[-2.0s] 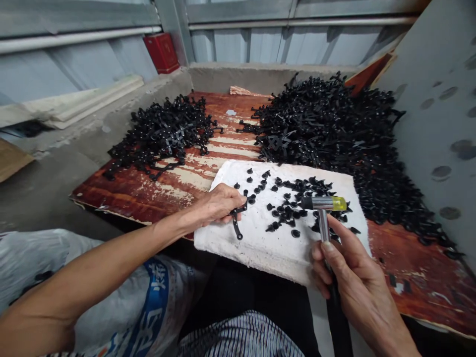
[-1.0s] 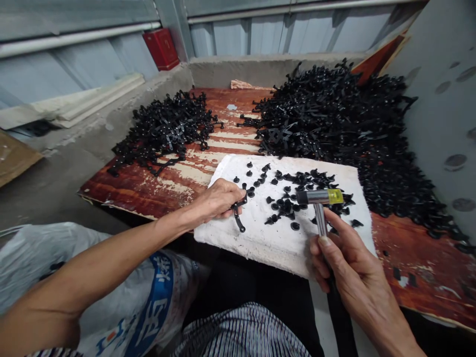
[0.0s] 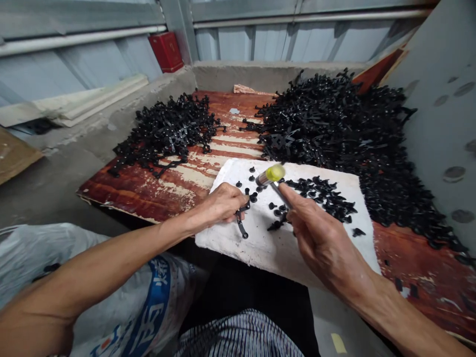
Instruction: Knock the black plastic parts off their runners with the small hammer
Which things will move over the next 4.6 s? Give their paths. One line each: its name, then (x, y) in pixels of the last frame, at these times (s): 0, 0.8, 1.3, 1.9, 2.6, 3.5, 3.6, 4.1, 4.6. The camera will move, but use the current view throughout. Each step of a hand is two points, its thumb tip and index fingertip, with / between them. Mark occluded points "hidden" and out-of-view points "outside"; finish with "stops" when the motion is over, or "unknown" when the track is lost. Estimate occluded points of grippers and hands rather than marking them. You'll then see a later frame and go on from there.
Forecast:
small hammer with yellow and black tips: (282, 195) (266, 200) (269, 196) (286, 192) (307, 220) (324, 233) stops
black plastic branched runner piece: (240, 213) (239, 213) (238, 213) (253, 215) (220, 188) (223, 187) stops
left hand: (247, 200)/(240, 210) (247, 201)/(240, 211) (244, 199)/(240, 213) (249, 205)/(241, 199) (228, 181)/(224, 182) (232, 181)/(227, 181) stops
right hand: (293, 216)/(273, 184) (288, 214)/(273, 187) (284, 217)/(266, 195) (271, 200)/(280, 208) (292, 231)/(293, 237) (308, 242)/(307, 245) stops

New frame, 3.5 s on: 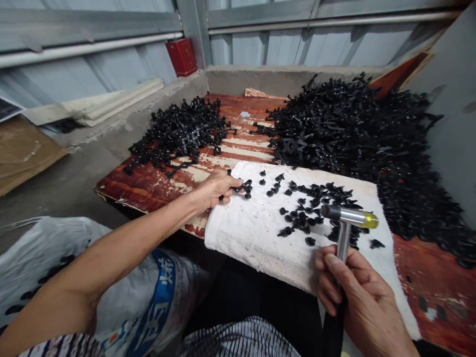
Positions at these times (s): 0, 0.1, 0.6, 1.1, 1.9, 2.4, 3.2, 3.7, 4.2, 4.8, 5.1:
small hammer with yellow and black tips: (343, 243) (344, 244) (343, 244) (343, 243) (343, 244) (343, 244) (332, 240) (278, 181) (259, 180) (273, 181) (354, 220)
black plastic branched runner piece: (234, 189) (235, 190) (235, 188) (235, 189) (235, 189) (235, 189) (236, 190) (236, 188) (236, 188) (239, 187) (259, 204)
left hand: (243, 183)/(239, 183) (243, 183)/(240, 182) (245, 184)/(236, 182) (243, 183)/(236, 181) (243, 183)/(238, 182) (243, 185)/(238, 182) (242, 184)/(236, 181) (243, 184)/(240, 181) (242, 185)/(241, 182) (244, 185)/(242, 182) (263, 195)/(256, 201)
right hand: (325, 251)/(323, 254) (325, 251)/(322, 253) (325, 253)/(321, 255) (325, 251)/(320, 252) (326, 252)/(321, 253) (324, 252)/(320, 253) (325, 251)/(313, 247) (283, 201)/(268, 175) (274, 196)/(263, 172) (281, 198)/(267, 174) (353, 230)/(346, 205)

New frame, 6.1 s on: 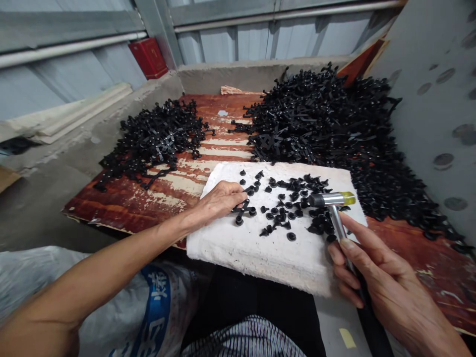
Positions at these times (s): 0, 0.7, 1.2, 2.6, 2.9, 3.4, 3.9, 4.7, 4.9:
small hammer with yellow and black tips: (338, 227) (290, 197) (286, 173) (291, 195) (287, 193) (279, 173) (267, 182) (280, 175) (285, 173)
right hand: (340, 237)/(332, 211) (301, 214)/(281, 183) (290, 200)/(271, 167) (299, 209)/(282, 181) (296, 206)/(277, 179) (291, 197)/(271, 162) (285, 202)/(262, 174) unknown

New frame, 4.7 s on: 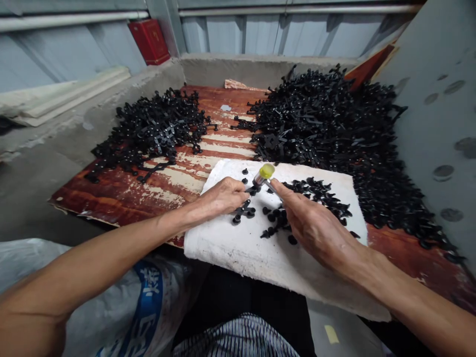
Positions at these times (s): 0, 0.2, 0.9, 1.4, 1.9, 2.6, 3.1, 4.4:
small hammer with yellow and black tips: (289, 178) (294, 176) (326, 229) stops
black plastic branched runner piece: (243, 207) (243, 207) (239, 201) stops

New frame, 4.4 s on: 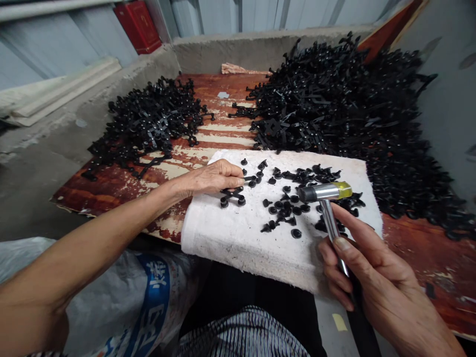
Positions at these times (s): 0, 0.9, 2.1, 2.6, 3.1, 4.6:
small hammer with yellow and black tips: (330, 221) (328, 222) (289, 167) (274, 171) (269, 180) (315, 221)
black plastic branched runner piece: (234, 190) (235, 190) (235, 191) (235, 193) (234, 193) (224, 192)
left hand: (247, 186)/(230, 189) (243, 185)/(228, 186) (240, 186)/(228, 189) (241, 186)/(230, 191) (240, 186)/(230, 191) (236, 193)/(228, 193)
right hand: (336, 237)/(331, 205) (332, 238)/(326, 205) (294, 199)/(273, 161) (289, 199)/(268, 162) (292, 199)/(270, 167) (320, 241)/(309, 206)

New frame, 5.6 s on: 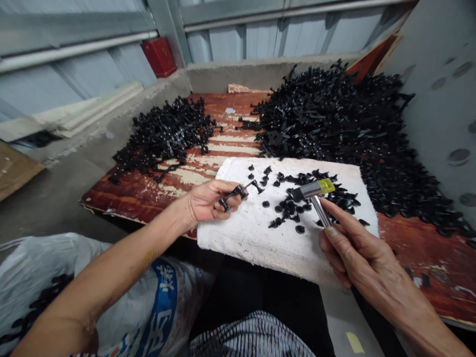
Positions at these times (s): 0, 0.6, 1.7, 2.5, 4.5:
small hammer with yellow and black tips: (321, 213) (326, 214) hidden (333, 213) (276, 181)
black plastic branched runner piece: (237, 191) (237, 193) (220, 204) (233, 195) (241, 204)
left hand: (242, 191)/(242, 197) (244, 196)/(244, 201) (227, 199)/(223, 212) (247, 188)/(239, 202) (242, 194)/(234, 204)

